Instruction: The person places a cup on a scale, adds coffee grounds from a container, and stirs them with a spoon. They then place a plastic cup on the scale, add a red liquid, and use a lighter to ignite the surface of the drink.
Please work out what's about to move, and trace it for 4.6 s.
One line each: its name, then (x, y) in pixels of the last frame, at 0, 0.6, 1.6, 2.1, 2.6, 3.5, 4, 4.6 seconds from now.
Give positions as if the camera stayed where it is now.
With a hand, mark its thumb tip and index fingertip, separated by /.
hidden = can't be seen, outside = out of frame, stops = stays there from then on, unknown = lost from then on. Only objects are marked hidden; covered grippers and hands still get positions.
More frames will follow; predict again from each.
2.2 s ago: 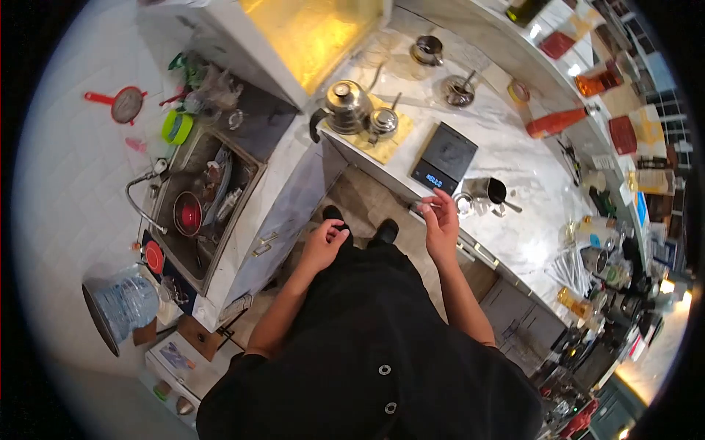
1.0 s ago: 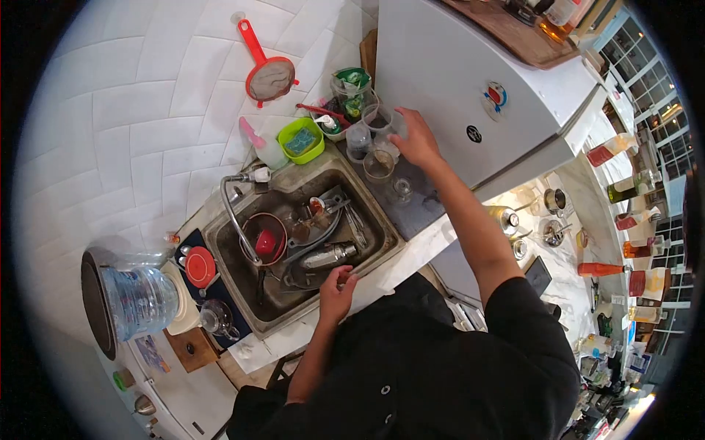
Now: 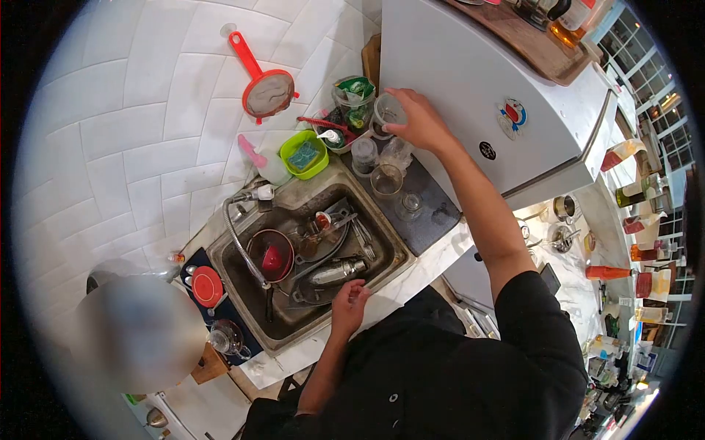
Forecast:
clear plastic cup with black logo: (387, 115) (425, 216) (529, 304) (567, 328) (601, 313) (591, 303) (586, 297) (590, 294)
left hand: (366, 288)/(362, 280) (378, 256)/(371, 233) (492, 319)/(495, 284) (539, 330)/(550, 306) (550, 314)/(556, 289) (524, 293)/(517, 286) (525, 295)/(519, 286) (527, 294)/(523, 285)
right hand: (387, 125)/(387, 85) (450, 225)/(454, 167) (542, 328)/(567, 284) (576, 346)/(598, 316) (589, 324)/(610, 304) unknown

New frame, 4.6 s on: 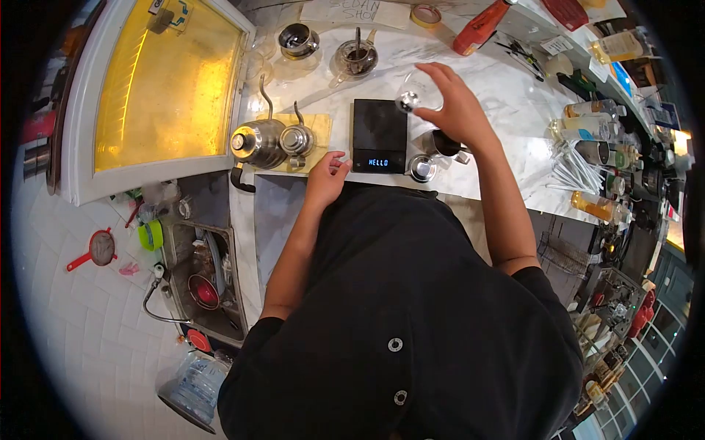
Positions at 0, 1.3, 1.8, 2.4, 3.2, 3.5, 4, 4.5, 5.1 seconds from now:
clear plastic cup with black logo: (419, 92) (402, 104) (382, 117) (384, 123) (388, 116) (381, 120) stops
left hand: (349, 160)/(343, 152) (327, 172)/(327, 153) (317, 179)/(317, 159) unknown
right hand: (420, 108)/(417, 63) (396, 118)/(399, 71) (374, 134)/(374, 88) (366, 140)/(385, 90) (375, 130)/(386, 86) (367, 138)/(377, 91) (373, 135)/(400, 90) (479, 101)/(507, 74) (483, 14)/(493, 5)

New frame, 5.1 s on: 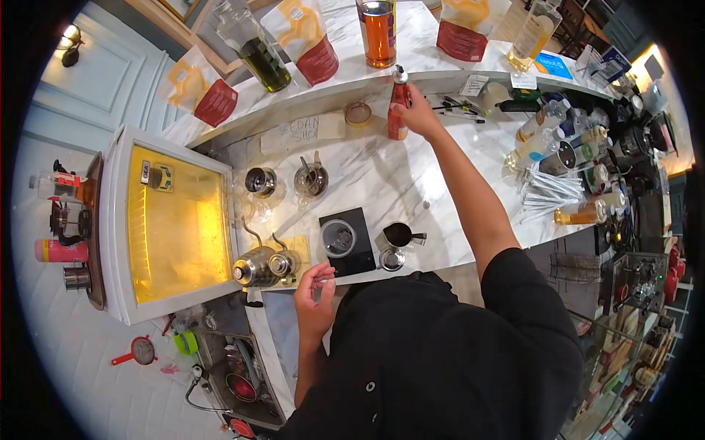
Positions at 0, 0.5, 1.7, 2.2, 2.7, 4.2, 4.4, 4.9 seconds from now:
red syrup bottle with pour spout: (399, 108) (404, 132) (414, 143) (413, 145) (420, 153) (422, 272) (406, 281) (407, 269)
left hand: (330, 278)/(325, 261) (357, 264)/(351, 248) (372, 255)/(367, 240) (371, 258)/(365, 243) (372, 260)/(366, 245) (324, 277)/(311, 255) (321, 284)/(310, 261) (312, 291)/(306, 270)
right hand: (390, 101)/(399, 83) (397, 127)/(408, 118) (408, 134)/(425, 113) (405, 136)/(427, 123) (406, 143)/(437, 131) (385, 268)/(386, 232) (366, 271)/(356, 240) (363, 263)/(347, 234)

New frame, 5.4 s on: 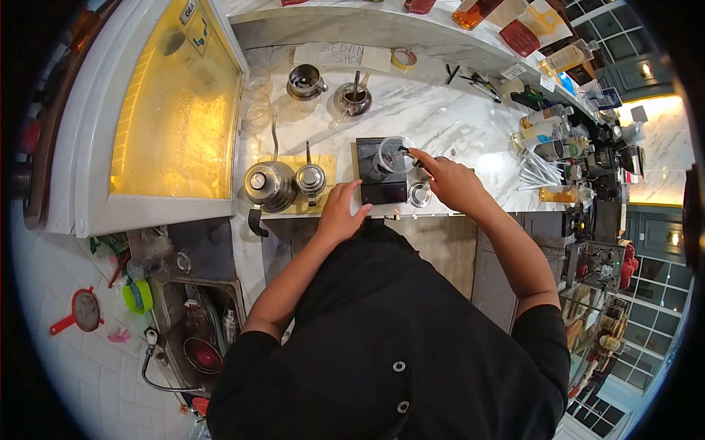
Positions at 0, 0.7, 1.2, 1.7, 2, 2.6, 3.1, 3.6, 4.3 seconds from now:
red syrup bottle with pour spout: (446, 188) (458, 188) (457, 182) (460, 188) (464, 185) (473, 194) (474, 184) (474, 191) (480, 191)
right hand: (428, 174)/(414, 146) (442, 174)/(427, 147) (437, 169)/(420, 141) (445, 177)/(424, 149) (438, 174)/(414, 143) (447, 179)/(423, 149) (444, 167)/(419, 138) (443, 177)/(418, 149) (454, 178)/(429, 149)

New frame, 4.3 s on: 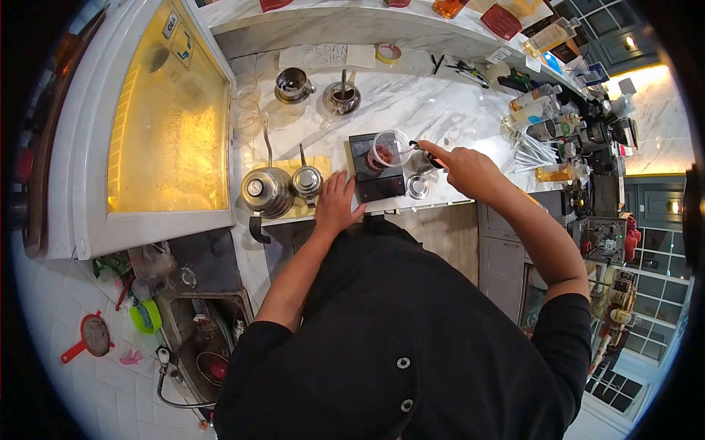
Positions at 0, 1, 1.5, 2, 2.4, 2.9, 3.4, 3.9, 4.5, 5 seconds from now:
right hand: (450, 166)/(422, 139) (439, 159)/(406, 137) (447, 164)/(412, 138) (445, 157)/(413, 135) (438, 162)/(405, 139) (450, 158)/(416, 135) (444, 158)/(406, 133) (446, 163)/(411, 140) (448, 160)/(410, 134) (436, 154)/(404, 133)

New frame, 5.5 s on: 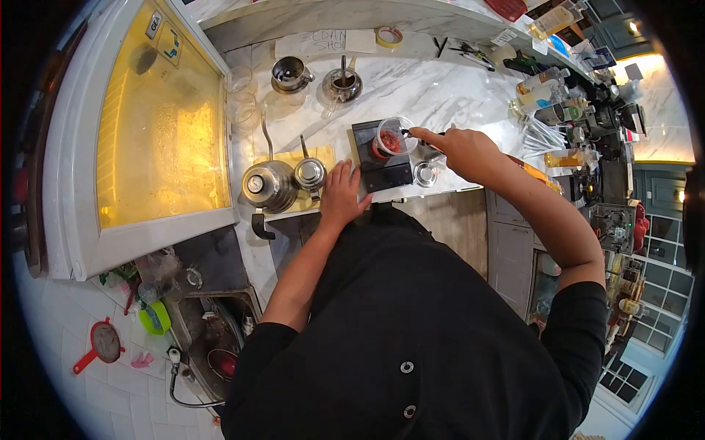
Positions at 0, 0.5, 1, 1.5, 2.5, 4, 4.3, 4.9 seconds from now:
right hand: (453, 149)/(415, 127) (457, 142)/(420, 118) (443, 144)/(408, 122) (449, 143)/(414, 123) (451, 148)/(414, 128) (447, 145)/(411, 128) (439, 141)/(403, 126) (441, 141)/(409, 124)

